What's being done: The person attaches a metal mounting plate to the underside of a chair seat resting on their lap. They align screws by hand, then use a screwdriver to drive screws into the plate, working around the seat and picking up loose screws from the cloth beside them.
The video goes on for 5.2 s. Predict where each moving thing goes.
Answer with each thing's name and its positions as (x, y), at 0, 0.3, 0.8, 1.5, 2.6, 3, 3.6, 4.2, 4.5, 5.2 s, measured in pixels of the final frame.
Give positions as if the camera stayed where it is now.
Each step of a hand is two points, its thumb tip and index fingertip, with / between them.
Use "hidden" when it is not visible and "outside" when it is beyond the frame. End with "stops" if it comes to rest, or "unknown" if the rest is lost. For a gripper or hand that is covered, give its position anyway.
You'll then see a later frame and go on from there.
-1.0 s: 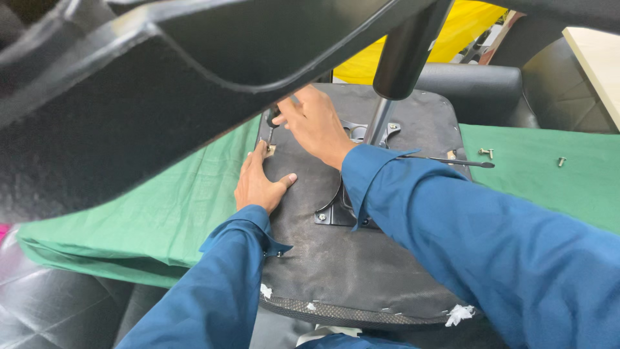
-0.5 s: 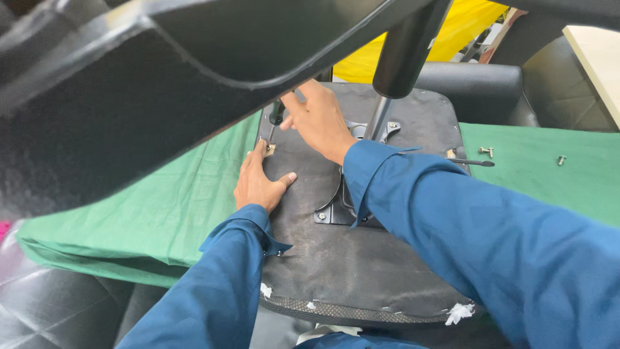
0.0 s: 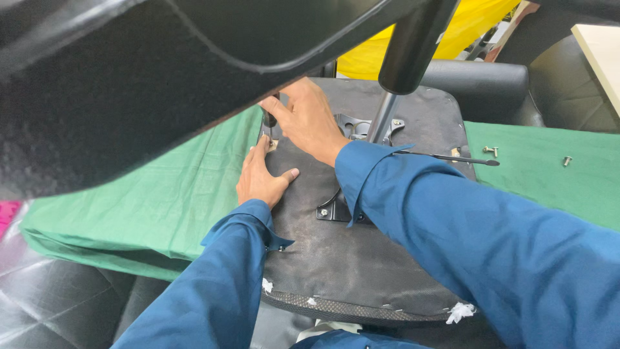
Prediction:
right hand: (265, 102)/(262, 94) (273, 92)/(270, 87) (276, 95)/(275, 92) (278, 88)/(277, 86) (267, 95)/(272, 86) (268, 99)/(269, 91) (267, 101)/(265, 90) (262, 93)/(270, 74) (277, 94)/(277, 73) (261, 98)/(266, 87)

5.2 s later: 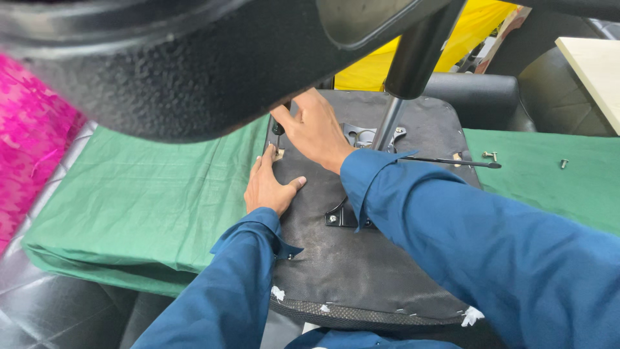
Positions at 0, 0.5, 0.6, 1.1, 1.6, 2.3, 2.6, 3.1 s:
black-handled screwdriver: (279, 123) (281, 124) (281, 124) (287, 125) (324, 140) (555, 211) (521, 217) (514, 224)
left hand: (303, 182)/(269, 145) (302, 182)/(270, 146) (302, 182)/(270, 145) (302, 182)/(271, 146) (299, 186)/(269, 154) (301, 198)/(280, 171) (301, 200)/(281, 173) (304, 204)/(282, 174)
right hand: (270, 107)/(274, 97) (280, 112)/(278, 96) (285, 115)/(283, 104) (285, 110)/(290, 102) (335, 119)/(352, 112) (577, 245)/(564, 243) (537, 248)/(530, 242) (529, 250)/(520, 255)

